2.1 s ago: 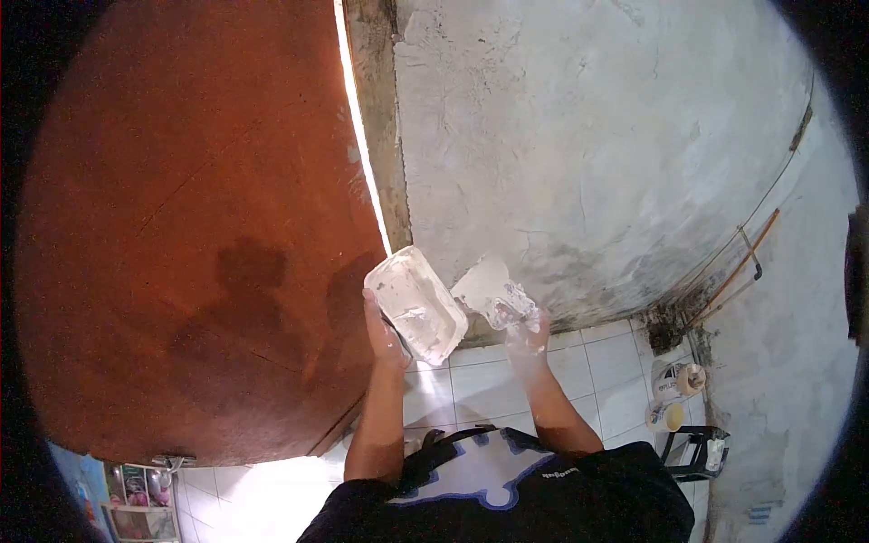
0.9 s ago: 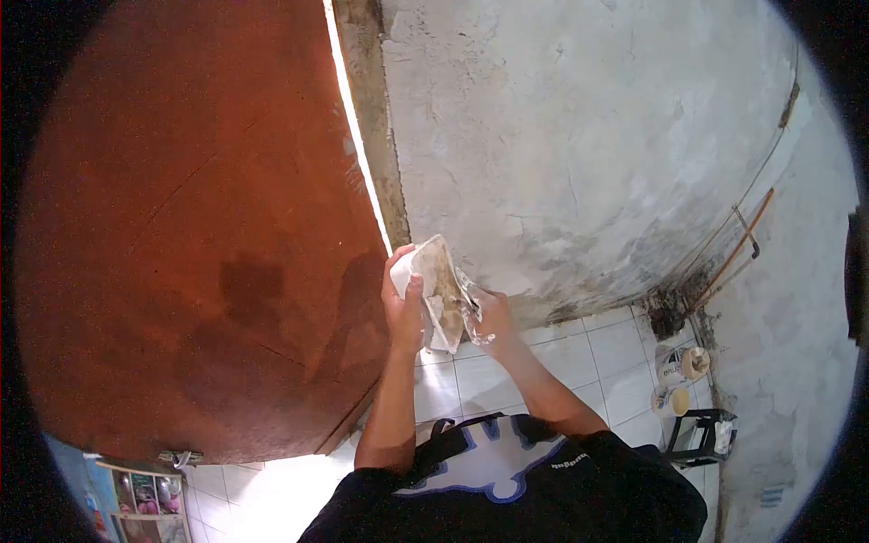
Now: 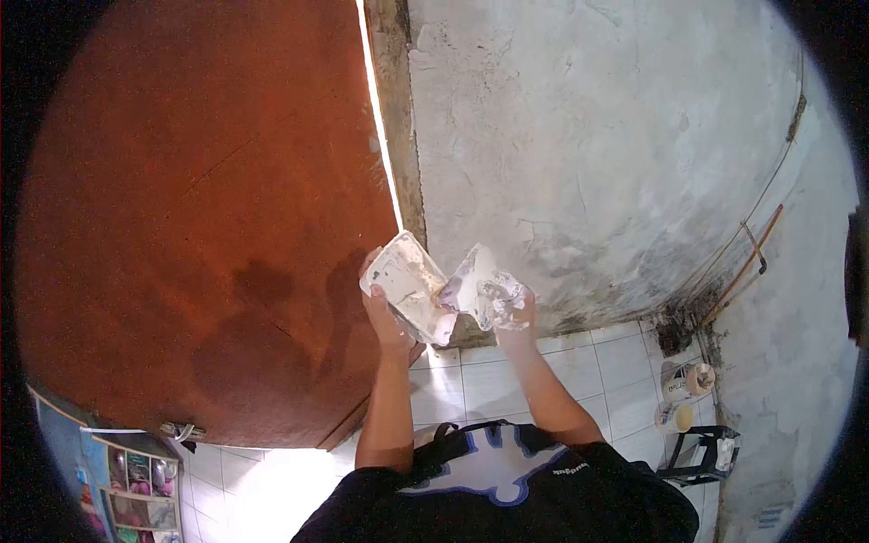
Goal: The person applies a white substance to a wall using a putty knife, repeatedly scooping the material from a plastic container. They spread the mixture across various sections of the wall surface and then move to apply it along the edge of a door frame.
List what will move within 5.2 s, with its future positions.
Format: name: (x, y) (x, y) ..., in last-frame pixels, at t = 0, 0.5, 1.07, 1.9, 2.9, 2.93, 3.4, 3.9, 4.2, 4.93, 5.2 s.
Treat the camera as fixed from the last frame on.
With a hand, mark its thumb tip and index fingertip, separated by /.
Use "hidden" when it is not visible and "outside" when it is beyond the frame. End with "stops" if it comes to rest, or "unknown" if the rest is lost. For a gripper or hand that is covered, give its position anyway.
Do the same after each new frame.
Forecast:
white plastic putty container: (409, 288) (437, 312) (416, 299) (434, 306) (402, 328) (403, 329) (412, 344) (409, 363) stops
wide putty knife: (478, 285) (478, 258) (449, 305) (450, 307) (471, 319) (471, 320) (461, 322) (444, 313) (448, 314) (444, 315) (449, 302)
left hand: (370, 286)/(381, 254) (387, 300)/(410, 269) (372, 286)/(399, 254) (396, 296)/(420, 265) (363, 320)/(386, 307) (365, 321)/(389, 309) (385, 333)/(403, 331) (380, 352)/(397, 350) (391, 345)/(406, 347) stops
right hand: (489, 295)/(496, 277) (494, 275)/(494, 255) (457, 307)/(455, 299) (444, 310)/(440, 309) (485, 310)/(477, 311) (483, 313)/(476, 314) (466, 318)/(461, 316) (458, 312)/(450, 308) (462, 316)/(455, 312) (456, 315)/(447, 314) (468, 294)/(458, 291)

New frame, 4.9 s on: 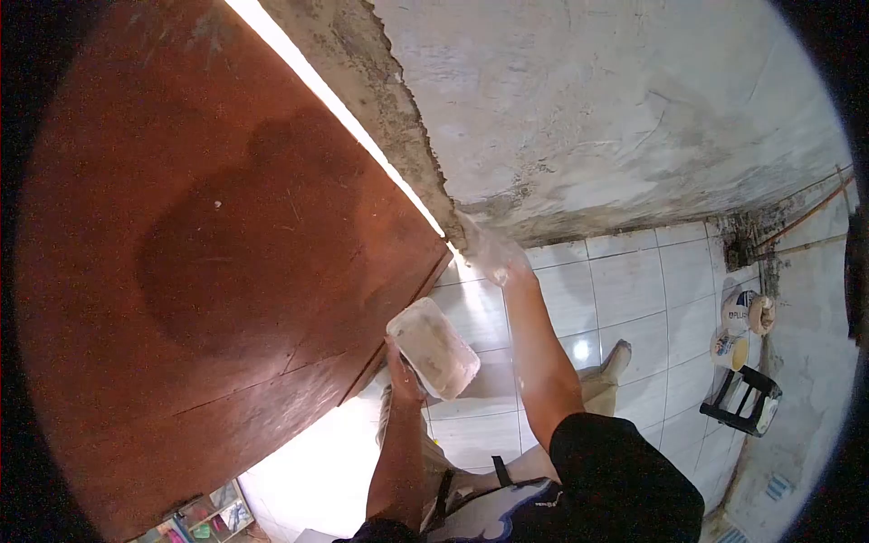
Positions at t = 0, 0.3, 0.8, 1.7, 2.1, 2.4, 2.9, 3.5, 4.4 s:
white plastic putty container: (433, 349) (429, 346) (446, 329) (423, 342) (422, 343) (437, 347) (441, 353) (435, 351) (425, 351)
wide putty knife: (472, 236) (480, 218) (533, 249) (471, 224) (530, 242) (517, 260) (573, 225) (512, 211) (514, 239)
left hand: (386, 337)/(412, 320) (389, 335)/(413, 320) (397, 319)/(427, 301) (377, 336)/(402, 316) (376, 343)/(400, 321) (388, 349)/(415, 324) (388, 350)/(420, 323) (392, 347)/(416, 329) (379, 344)/(408, 326)
right hand: (492, 235)/(478, 233) (510, 203)/(493, 198) (550, 243)/(542, 238) (486, 229)/(480, 213) (545, 247)/(537, 238) (541, 251)/(536, 251) (587, 222)/(578, 217) (498, 243)/(496, 213) (507, 261)/(512, 238)

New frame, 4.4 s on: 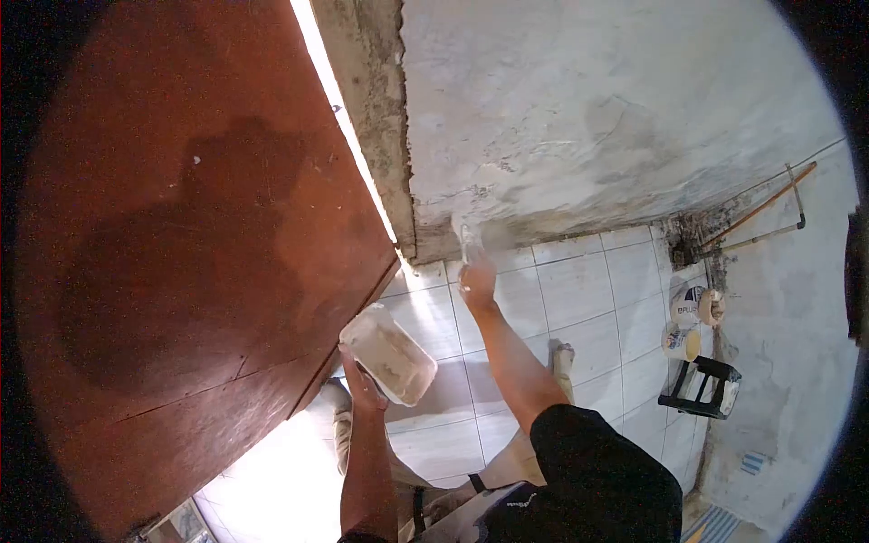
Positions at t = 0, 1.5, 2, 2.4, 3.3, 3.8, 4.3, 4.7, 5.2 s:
white plastic putty container: (388, 354) (377, 360) (388, 355) (379, 355) (400, 349) (381, 356) (390, 356) (389, 347) (310, 358)
wide putty knife: (470, 240) (506, 216) (466, 215) (511, 196) (466, 228) (455, 218) (490, 203) (445, 269) (655, 331)
left hand: (341, 348)/(368, 330) (307, 366)/(339, 325) (323, 361)/(350, 325) (318, 358)/(349, 329) (341, 344)/(369, 318) (328, 353)/(359, 333) (335, 353)/(359, 329) (324, 345)/(354, 315) (132, 359)/(218, 216)
right hand: (463, 263)/(468, 240) (495, 246)/(505, 214) (465, 245)/(469, 221) (485, 224)/(500, 203) (460, 256)/(464, 234) (443, 245)/(452, 223) (477, 226)/(484, 214) (450, 280)/(452, 274) (708, 356)/(689, 270)

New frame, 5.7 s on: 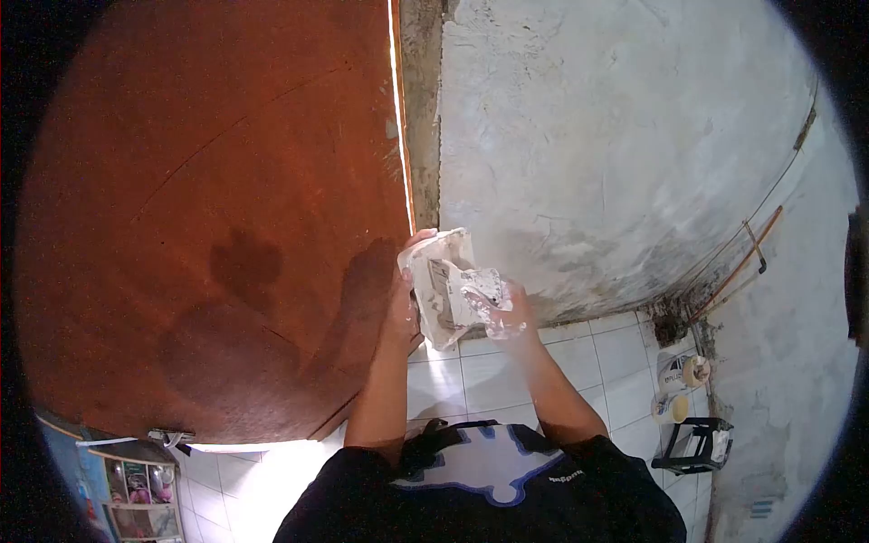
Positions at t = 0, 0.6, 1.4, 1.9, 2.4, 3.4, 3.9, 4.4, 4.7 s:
white plastic putty container: (440, 286) (451, 293) (435, 328) (404, 337) (399, 353) (433, 371) (402, 372) (416, 365) (411, 364)
wide putty knife: (470, 292) (469, 297) (455, 311) (505, 313) (476, 334) (490, 314) (467, 316) (476, 329) (459, 321)
left hand: (402, 270)/(430, 234) (407, 270)/(438, 247) (393, 311)/(427, 294) (359, 327)/(389, 310) (359, 343)/(383, 332) (404, 360)/(417, 357) (374, 368)/(387, 362) (386, 353)/(401, 351) (384, 350)/(397, 348)
right hand: (470, 298)/(468, 284) (463, 302)/(457, 293) (464, 303)/(459, 293) (521, 307)/(515, 299) (483, 333)/(481, 328) (488, 317)/(492, 308) (472, 310)/(467, 307) (483, 327)/(480, 326) (462, 318)/(458, 316)

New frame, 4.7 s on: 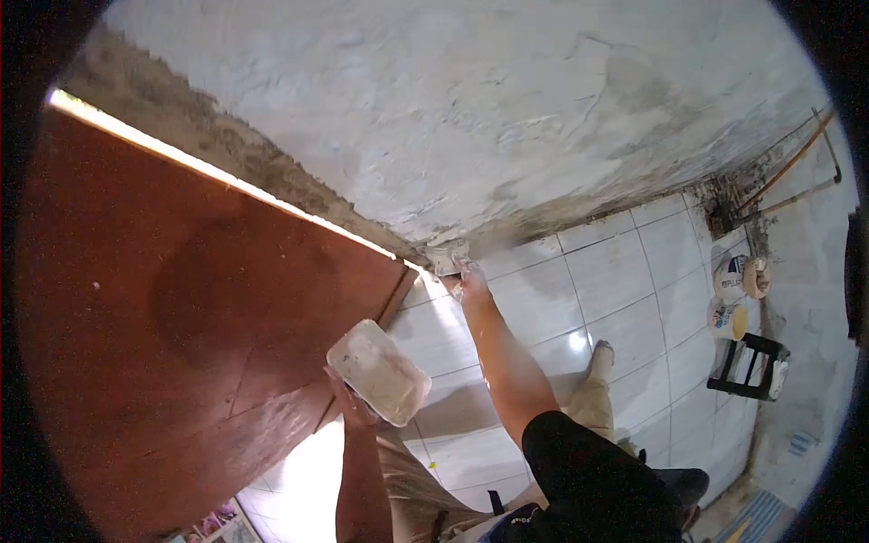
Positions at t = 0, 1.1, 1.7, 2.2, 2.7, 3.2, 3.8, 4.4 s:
white plastic putty container: (379, 373) (373, 386) (403, 395) (437, 404) (437, 399) (459, 385) (453, 380) (441, 400)
wide putty knife: (449, 258) (436, 258) (460, 246) (465, 277) (459, 295) (513, 230) (454, 221) (423, 314)
left hand: (327, 369)/(354, 348) (328, 387)/(349, 367) unknown
right hand: (453, 253)/(448, 249) (428, 274)/(434, 265) (453, 251)/(463, 233) (466, 283)/(465, 271) (479, 322)/(463, 303) (536, 257)/(523, 243) (485, 262)/(471, 257) (443, 339)/(425, 322)

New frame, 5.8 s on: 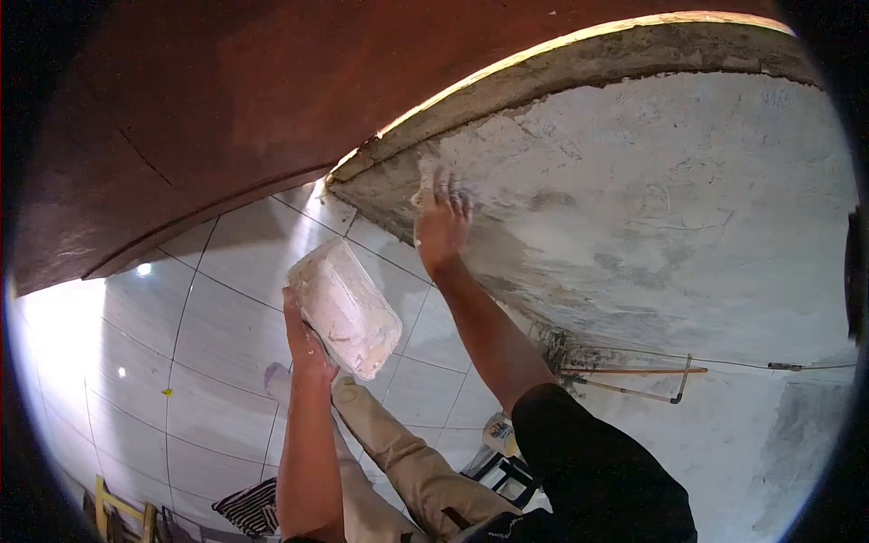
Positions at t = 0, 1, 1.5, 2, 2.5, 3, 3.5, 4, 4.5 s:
white plastic putty container: (345, 308) (359, 304) (368, 297) (360, 300) (375, 290) (377, 287) (350, 313) (358, 305) (358, 313)
wide putty knife: (439, 186) (452, 206) (482, 208) (423, 250) (432, 203) (480, 242) (410, 216) (453, 217) (471, 209)
left hand: (279, 292)/(314, 275) (300, 283)/(331, 270) (315, 274)/(341, 264) (306, 286)/(333, 275) (327, 269)/(353, 262) (328, 264)/(355, 259) (301, 294)/(328, 285) (312, 281)/(341, 274) (311, 289)/(341, 281)
right hand: (433, 207)/(434, 175) (444, 223)/(446, 193) (465, 228)/(470, 201) (448, 245)/(441, 238) (464, 204)/(450, 194) (491, 245)/(480, 231) (425, 225)/(418, 211) (463, 235)/(461, 220) (487, 224)/(478, 212)

